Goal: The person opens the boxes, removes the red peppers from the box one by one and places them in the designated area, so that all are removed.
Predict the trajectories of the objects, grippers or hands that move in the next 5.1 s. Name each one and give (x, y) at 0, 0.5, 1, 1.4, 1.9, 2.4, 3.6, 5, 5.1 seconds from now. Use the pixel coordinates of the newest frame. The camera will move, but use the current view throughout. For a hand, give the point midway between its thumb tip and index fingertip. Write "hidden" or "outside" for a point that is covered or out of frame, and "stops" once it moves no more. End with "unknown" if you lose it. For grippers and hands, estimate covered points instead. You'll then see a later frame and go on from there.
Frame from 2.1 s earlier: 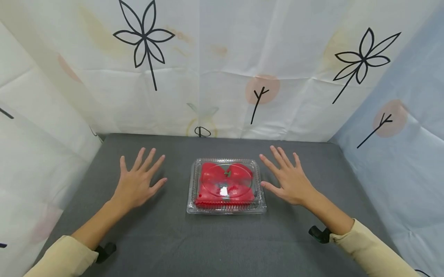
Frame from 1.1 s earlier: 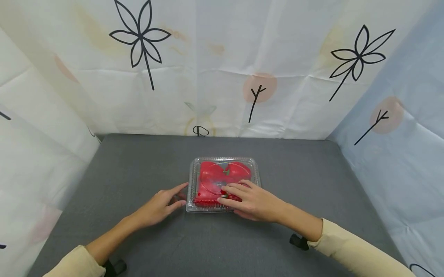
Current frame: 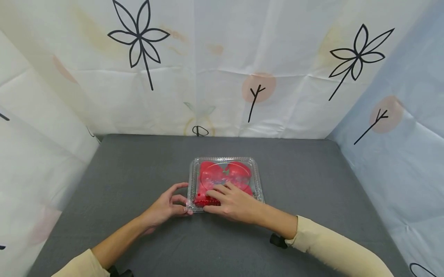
right hand: (208, 213) (202, 213) (200, 211) (199, 212) (201, 212) (201, 210) (242, 189) (251, 189) (252, 189)

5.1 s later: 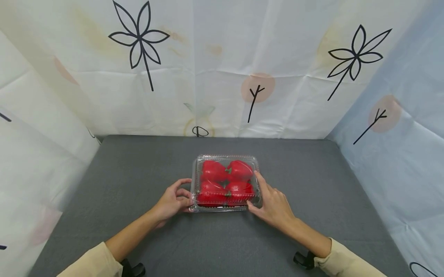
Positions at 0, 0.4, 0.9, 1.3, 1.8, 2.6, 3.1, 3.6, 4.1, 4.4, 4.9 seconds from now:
left hand: (191, 191) (191, 191) (190, 190) (191, 191) (189, 194) (188, 202) (188, 206) stops
right hand: (251, 189) (253, 188) (256, 189) (255, 187) (257, 176) (261, 149) (255, 142) (250, 154) (251, 159) (251, 162) (243, 188)

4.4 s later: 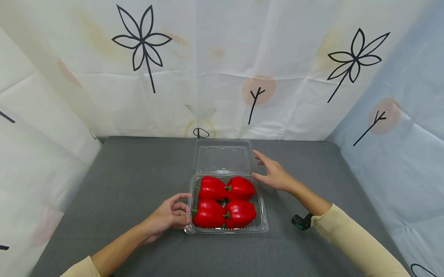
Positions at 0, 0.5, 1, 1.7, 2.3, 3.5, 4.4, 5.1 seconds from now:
red bell pepper: (240, 214) (240, 214) (240, 214) (240, 214) (239, 214) (240, 214) (242, 211) (247, 201)
right hand: (252, 164) (244, 188) (244, 201) (239, 211) (238, 214) (238, 215) (240, 211) (247, 198)

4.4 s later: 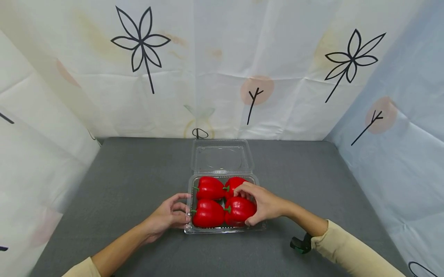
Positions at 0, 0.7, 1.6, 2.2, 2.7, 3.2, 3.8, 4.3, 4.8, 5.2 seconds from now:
red bell pepper: (241, 211) (246, 201) (284, 161) (296, 160) (301, 161) stops
right hand: (239, 211) (246, 198) (286, 158) (300, 157) (305, 159) (305, 161) (296, 155) (264, 167) (246, 183) (241, 191)

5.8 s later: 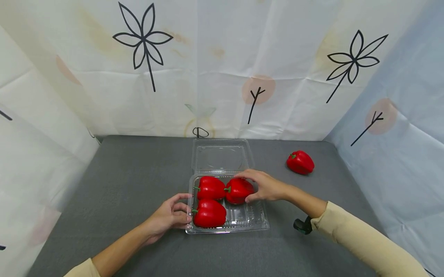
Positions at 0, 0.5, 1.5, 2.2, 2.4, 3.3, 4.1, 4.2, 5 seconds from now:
red bell pepper: (239, 191) (239, 192) (239, 190) (246, 183) (251, 177) (277, 158) (279, 164) stops
right hand: (238, 190) (237, 192) (234, 188) (241, 182) (247, 175) (276, 155) (278, 161) (278, 161) (259, 168)

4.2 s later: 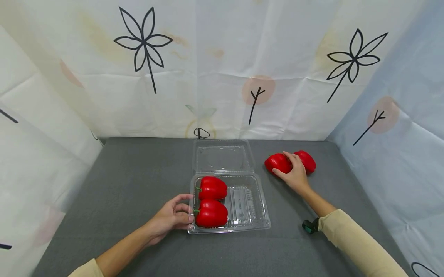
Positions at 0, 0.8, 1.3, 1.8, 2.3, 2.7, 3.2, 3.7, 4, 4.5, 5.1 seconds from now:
red bell pepper: (212, 214) (212, 214) (212, 214) (212, 214) (212, 213) (212, 213) (213, 214) (220, 213) (227, 209) (247, 195) (267, 186)
right hand: (279, 161) (260, 168) (228, 207) (215, 214) (209, 213) (208, 213) (209, 213) (217, 212) (225, 207) (246, 194) (267, 187)

